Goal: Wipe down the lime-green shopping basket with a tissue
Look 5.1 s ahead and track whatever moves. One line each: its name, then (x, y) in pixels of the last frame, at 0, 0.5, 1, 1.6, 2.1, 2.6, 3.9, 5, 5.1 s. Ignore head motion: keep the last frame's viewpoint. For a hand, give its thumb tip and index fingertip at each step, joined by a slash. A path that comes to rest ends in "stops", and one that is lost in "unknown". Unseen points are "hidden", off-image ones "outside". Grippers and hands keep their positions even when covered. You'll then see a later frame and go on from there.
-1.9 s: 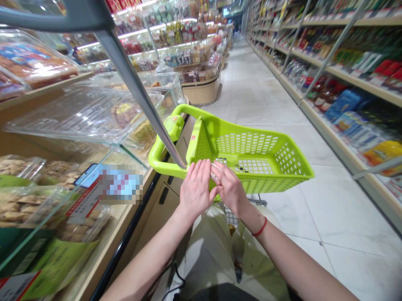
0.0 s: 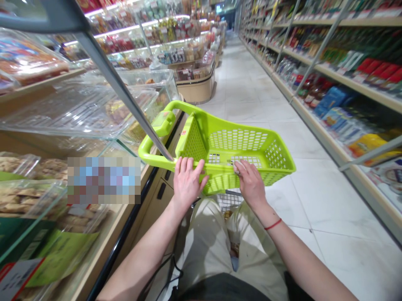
crumpled white tissue: (236, 168) (211, 166) (237, 170) (243, 170) (216, 168) (213, 167) (213, 166) hidden hidden
left hand: (207, 175)/(203, 162) (206, 176)/(205, 161) (209, 176)/(207, 163) (209, 176)/(209, 161) (209, 177)/(209, 161) (203, 177)/(209, 161) (205, 175)/(209, 160) (215, 180)/(220, 164) (216, 180)/(220, 164)
right hand: (241, 173)/(235, 163) (216, 172)/(209, 161) (240, 175)/(234, 162) (248, 177)/(240, 166) (221, 167)/(216, 162) (210, 171)/(209, 160) (218, 176)/(209, 164) (255, 180)/(246, 167) (250, 180)/(241, 166)

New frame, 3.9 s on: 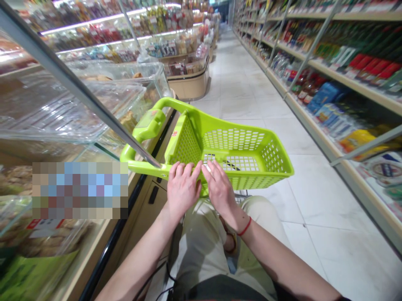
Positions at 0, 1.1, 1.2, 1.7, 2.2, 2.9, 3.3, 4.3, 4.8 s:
crumpled white tissue: (206, 169) hidden hidden (252, 172) (232, 170) (238, 170) (278, 174) (259, 173) (285, 178)
left hand: (199, 179)/(202, 162) (209, 183)/(214, 166) (210, 183)/(214, 166) (209, 183)/(215, 166) (217, 187)/(222, 167) stops
right hand: (212, 180)/(202, 167) (251, 182)/(242, 168) (246, 182)/(236, 167) (258, 183)/(246, 170) (240, 181)/(228, 167) (246, 183)/(236, 168) (278, 185)/(270, 169) (265, 185)/(257, 168) (286, 185)/(280, 168)

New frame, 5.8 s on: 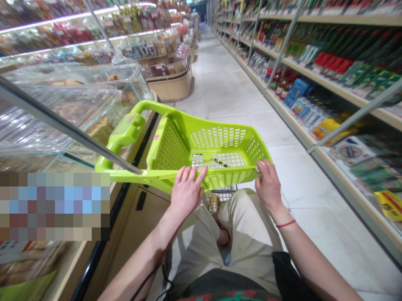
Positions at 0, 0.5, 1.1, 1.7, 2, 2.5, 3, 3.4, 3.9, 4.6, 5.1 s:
crumpled white tissue: (258, 168) (255, 170) hidden hidden hidden hidden hidden hidden (206, 169) (203, 171) (198, 172)
left hand: (202, 186)/(206, 167) (202, 186)/(206, 167) (202, 186)/(206, 167) (202, 186)/(206, 167) (202, 187)/(206, 167) (202, 186)/(205, 167) (201, 187)/(205, 167) (197, 185)/(199, 166) (181, 184)/(184, 165) (177, 184)/(175, 165) (175, 183)/(173, 167)
right hand: (260, 177)/(254, 161) (258, 175)/(250, 164) (253, 177)/(242, 162) (260, 177)/(250, 161) (228, 176)/(218, 164) (266, 176)/(256, 161) (229, 176)/(219, 163) (248, 177)/(237, 163) (213, 178)/(202, 166) (208, 178)/(199, 166) (203, 178)/(193, 167)

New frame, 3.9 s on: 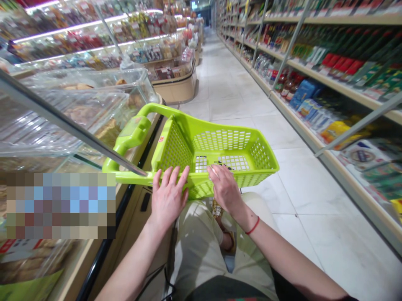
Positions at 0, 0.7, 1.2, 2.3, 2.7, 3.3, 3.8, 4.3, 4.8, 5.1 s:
crumpled white tissue: (210, 171) (207, 174) (202, 174) (203, 172) (177, 175) (196, 174) (174, 174) (195, 175) (170, 177) (176, 175)
left hand: (186, 186)/(188, 168) (181, 186)/(180, 167) (179, 185)/(178, 170) (173, 186)/(173, 170) (172, 187)/(174, 169) (171, 185)/(170, 167) (169, 184)/(169, 168) (171, 184)/(168, 167) (169, 185)/(166, 167) (167, 185)/(165, 167)
right hand: (217, 181)/(206, 168) (212, 181)/(203, 168) (207, 181)/(198, 170) (207, 180)/(197, 170) (178, 183)/(174, 167) (197, 182)/(189, 172) (175, 178)/(170, 169) (199, 181)/(190, 170) (174, 181)/(166, 174) (181, 183)/(172, 173)

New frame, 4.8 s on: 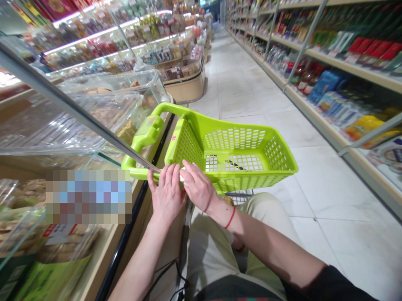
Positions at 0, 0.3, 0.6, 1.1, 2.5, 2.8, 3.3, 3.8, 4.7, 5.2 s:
crumpled white tissue: (183, 175) (189, 173) (189, 174) (170, 175) (168, 175) (192, 173) (173, 174) (181, 175) (175, 171) (204, 172)
left hand: (182, 182)/(179, 164) (181, 183)/(179, 164) (178, 183)/(172, 163) (167, 183)/(160, 163) (168, 182)/(165, 163) stops
right hand: (187, 179)/(179, 172) (194, 181)/(185, 171) (194, 181)/(184, 170) (174, 180)/(166, 172) (171, 176)/(165, 164) (195, 177)/(187, 167) (178, 176)/(171, 166) (186, 177)/(179, 166) (180, 176)/(172, 165) (208, 179)/(198, 166)

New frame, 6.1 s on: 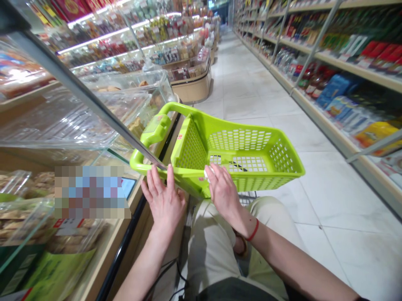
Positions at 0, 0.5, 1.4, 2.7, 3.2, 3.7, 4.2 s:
crumpled white tissue: (207, 173) (203, 173) (213, 174) (196, 173) (213, 174) (196, 174) (210, 174)
left hand: (177, 189)/(171, 165) (186, 184)/(191, 163) stops
right hand: (211, 180)/(204, 167) (209, 179)/(201, 168) (220, 181)/(210, 167) (204, 180)/(196, 167) (220, 182)/(210, 168) (203, 180)/(193, 166) (215, 180)/(207, 166)

